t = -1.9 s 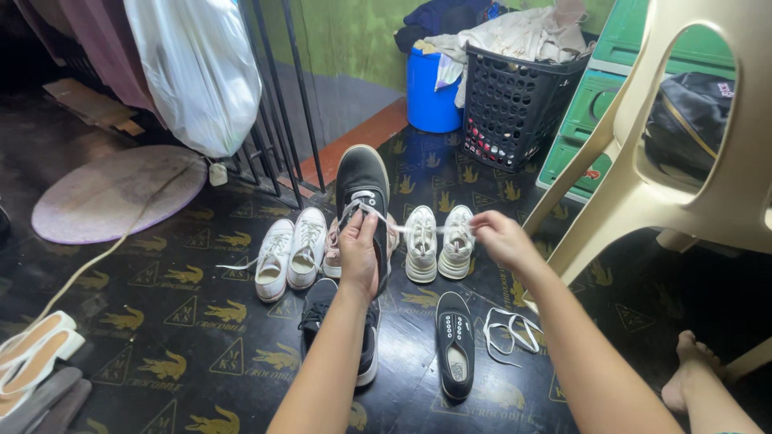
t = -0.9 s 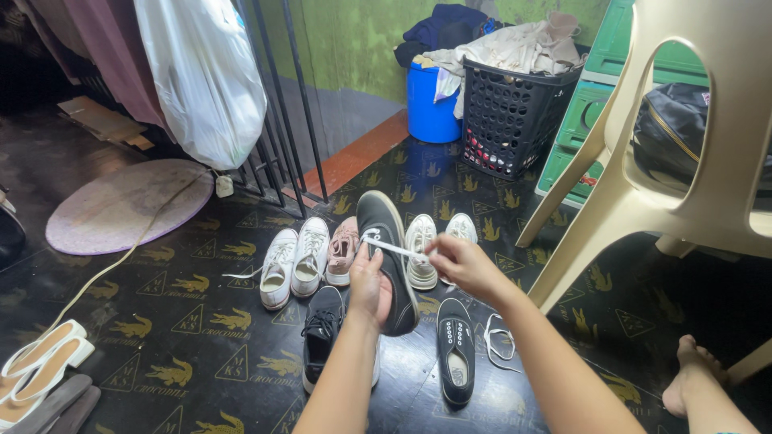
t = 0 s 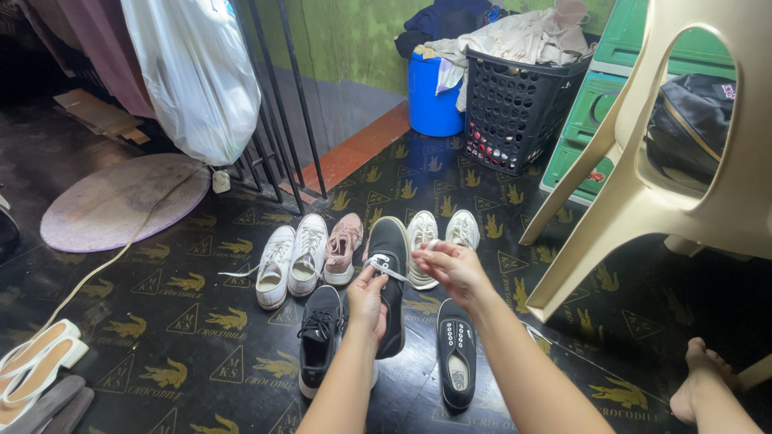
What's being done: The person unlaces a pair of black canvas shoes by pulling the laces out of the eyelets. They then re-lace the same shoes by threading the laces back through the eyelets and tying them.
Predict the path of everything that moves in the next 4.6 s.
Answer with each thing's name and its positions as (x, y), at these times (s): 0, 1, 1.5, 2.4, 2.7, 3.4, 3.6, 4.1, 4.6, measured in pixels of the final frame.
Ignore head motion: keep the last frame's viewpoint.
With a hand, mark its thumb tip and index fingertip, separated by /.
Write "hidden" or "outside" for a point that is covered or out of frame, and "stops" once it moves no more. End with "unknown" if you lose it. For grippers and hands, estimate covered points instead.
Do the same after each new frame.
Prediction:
black canvas shoe: (388, 286) (406, 296) (405, 270) (435, 207) (423, 206) (407, 209) (408, 209) (412, 208) (418, 207)
white shoelace: (388, 268) (400, 268) (406, 252) (403, 228) (413, 198) (397, 199) (399, 195) (405, 195) (406, 197)
left hand: (386, 275)/(384, 257) (394, 283)/(403, 268) (398, 256)/(397, 246) (322, 300)/(319, 282) (404, 242)/(398, 233) (411, 251)/(408, 253) (408, 253)/(407, 253) (396, 202)/(389, 196) (382, 222)/(385, 223)
right hand: (426, 253)/(423, 249) (409, 264)/(410, 256) (412, 300)/(433, 254) (452, 229)/(490, 195) (441, 231)/(475, 191) (431, 241)/(463, 192) (431, 241)/(462, 193) (430, 237)/(457, 193) (435, 232)/(457, 195)

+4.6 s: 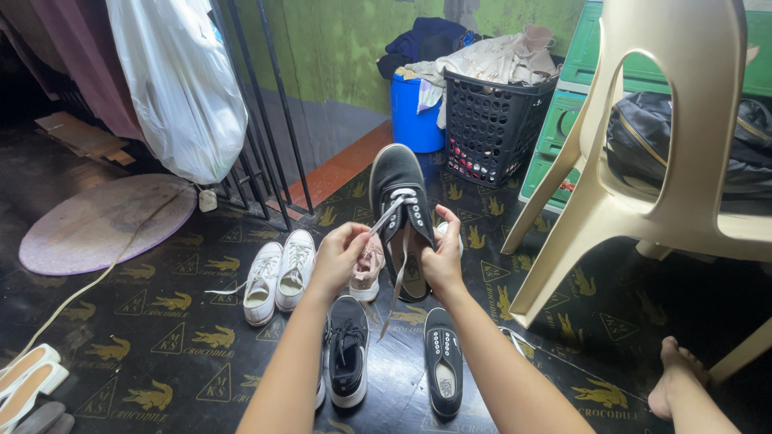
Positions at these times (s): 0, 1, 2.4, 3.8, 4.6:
black canvas shoe: (403, 219) (408, 225) (389, 237) (377, 253) (358, 220)
white shoelace: (391, 210) (381, 218) (364, 223) (361, 225) (360, 205)
left hand: (368, 234)/(371, 235) (302, 203)/(304, 199) (381, 241)/(369, 215) (368, 265)/(351, 226) (344, 237)/(330, 212)
right hand: (419, 243)/(439, 207) (424, 248)/(435, 216) (410, 260)/(418, 222) (384, 233)/(383, 226) (376, 237)/(383, 219)

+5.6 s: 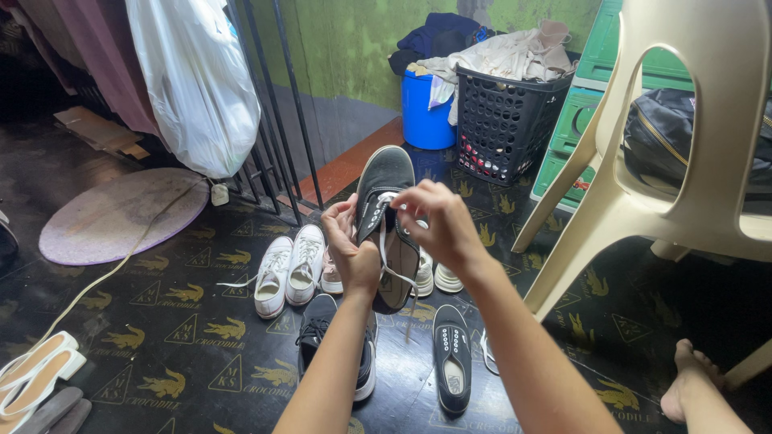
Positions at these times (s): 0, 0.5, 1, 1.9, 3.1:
left hand: (369, 238)/(351, 204) (373, 244)/(363, 203) (379, 229)/(370, 217) (375, 214)/(369, 217) (379, 213)/(374, 214)
right hand: (394, 223)/(391, 214) (392, 188)/(395, 185) (396, 231)/(431, 180) (393, 218)/(429, 189) (402, 211)/(415, 177)

